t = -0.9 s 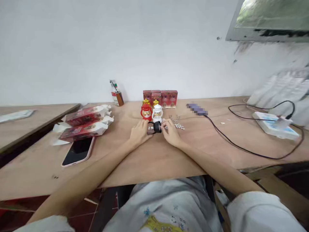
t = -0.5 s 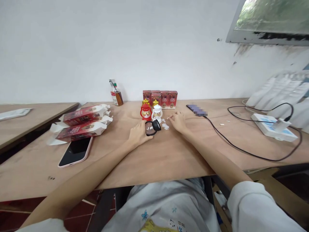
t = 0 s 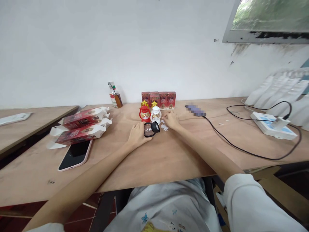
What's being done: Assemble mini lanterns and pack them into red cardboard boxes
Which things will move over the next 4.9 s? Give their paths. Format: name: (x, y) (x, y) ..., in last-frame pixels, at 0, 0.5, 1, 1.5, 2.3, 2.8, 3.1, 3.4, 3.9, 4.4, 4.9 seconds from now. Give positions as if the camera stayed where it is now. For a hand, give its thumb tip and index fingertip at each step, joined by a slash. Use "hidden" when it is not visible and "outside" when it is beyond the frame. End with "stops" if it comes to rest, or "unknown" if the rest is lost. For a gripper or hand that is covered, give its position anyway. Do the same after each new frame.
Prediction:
black mini lantern: (151, 129) (149, 128) (150, 129) (150, 128) (148, 123) (148, 129) (147, 130) stops
left hand: (152, 136)/(148, 124) (148, 134)/(145, 125) (147, 133)/(145, 124) (147, 133)/(146, 125) (147, 132)/(144, 116) (144, 136)/(149, 125) (144, 136)/(150, 125) (142, 136)/(149, 125) (144, 137)/(151, 128) stops

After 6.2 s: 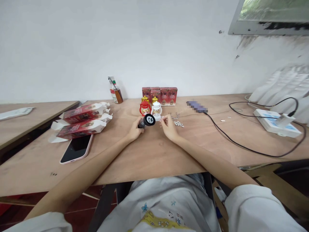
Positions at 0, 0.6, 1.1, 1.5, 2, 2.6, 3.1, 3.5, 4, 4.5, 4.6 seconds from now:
black mini lantern: (147, 121) (146, 120) (147, 120) (150, 122) (153, 124) (142, 121) (141, 116) (143, 113) stops
red cardboard box: hidden hidden hidden hidden hidden hidden hidden hidden (163, 92) (165, 88) (165, 86)
left hand: (142, 131)/(146, 121) (142, 129)/(144, 120) (141, 129)/(144, 119) (142, 130)/(146, 117) (146, 123)/(152, 118) (135, 120)/(142, 116) (137, 119)/(137, 114) (143, 117)/(139, 114) (145, 123)/(143, 122) (138, 121)/(134, 120) (138, 121)/(134, 120)
right hand: (161, 120)/(162, 120) (154, 143)/(155, 146) (163, 131)/(165, 131) (166, 119)/(163, 121) (160, 127)/(157, 126) (177, 121)/(175, 123) (173, 123)/(176, 117) (168, 107)/(166, 102) (158, 96)/(159, 93) (169, 89)/(176, 76) (172, 87)/(180, 73)

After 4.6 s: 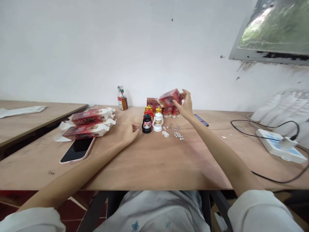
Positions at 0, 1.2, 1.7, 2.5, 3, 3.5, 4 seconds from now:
red cardboard box: (169, 99) (154, 133) (151, 132) (152, 135) (151, 132) (149, 126) (151, 128)
red mini lantern: hidden hidden hidden hidden (168, 127) (196, 125) (196, 130)
left hand: (140, 129)/(137, 128) (148, 135)/(150, 128) (143, 130)/(147, 130) (145, 134)/(149, 131) (145, 132)/(149, 131) (142, 127)/(147, 132) (140, 128)/(150, 139)
right hand: (175, 101)/(183, 89) (172, 131)/(168, 126) (168, 136)/(163, 134) (164, 137)/(162, 137) (175, 125)/(174, 126) (207, 114)/(206, 117) (201, 120)/(203, 117)

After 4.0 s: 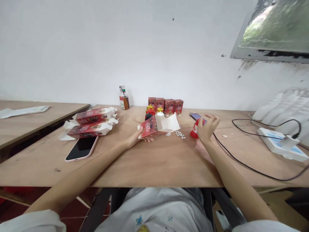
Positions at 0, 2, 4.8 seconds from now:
red cardboard box: (153, 126) (168, 132) (169, 127)
left hand: (142, 126)/(152, 137) (155, 138)/(153, 138) unknown
right hand: (202, 119)/(204, 116) (161, 139)/(159, 135) (170, 135)/(171, 129)

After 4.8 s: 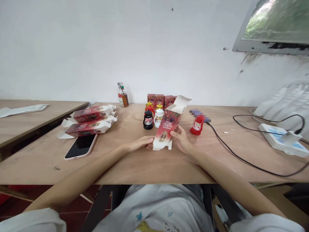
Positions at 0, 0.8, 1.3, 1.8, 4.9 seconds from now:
red cardboard box: (168, 124) hidden hidden (96, 104) (96, 104)
red mini lantern: (197, 124) (197, 124) (197, 124) (197, 124) (166, 124)
right hand: (170, 132)/(170, 126) (167, 129)/(162, 139) (164, 133)/(162, 140) (167, 132)/(167, 137) unknown

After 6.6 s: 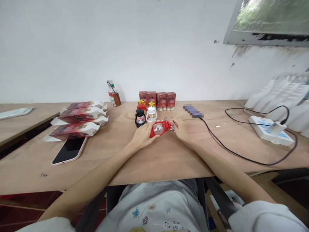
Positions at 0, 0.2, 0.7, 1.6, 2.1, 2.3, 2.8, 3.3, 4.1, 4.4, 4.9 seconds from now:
red mini lantern: (159, 128) (158, 127) (157, 124) (155, 123) (155, 124) (155, 127) (154, 130) (154, 130) (154, 134) stops
left hand: (159, 135)/(156, 122) (158, 134)/(154, 120) (157, 131)/(151, 119) (156, 130)/(150, 118) (156, 130)/(150, 119) (157, 132)/(153, 121) (155, 131)/(154, 125) (154, 131)/(152, 126) (153, 135)/(154, 132) stops
right hand: (171, 122)/(170, 126) (173, 118)/(172, 123) (180, 116)/(180, 118) (170, 122)/(170, 121) (172, 121)/(172, 120) (172, 118)/(172, 117) (158, 131)/(156, 128) (156, 131)/(155, 130) (156, 134)/(156, 134) (156, 135)/(157, 135) (158, 134)/(159, 134)

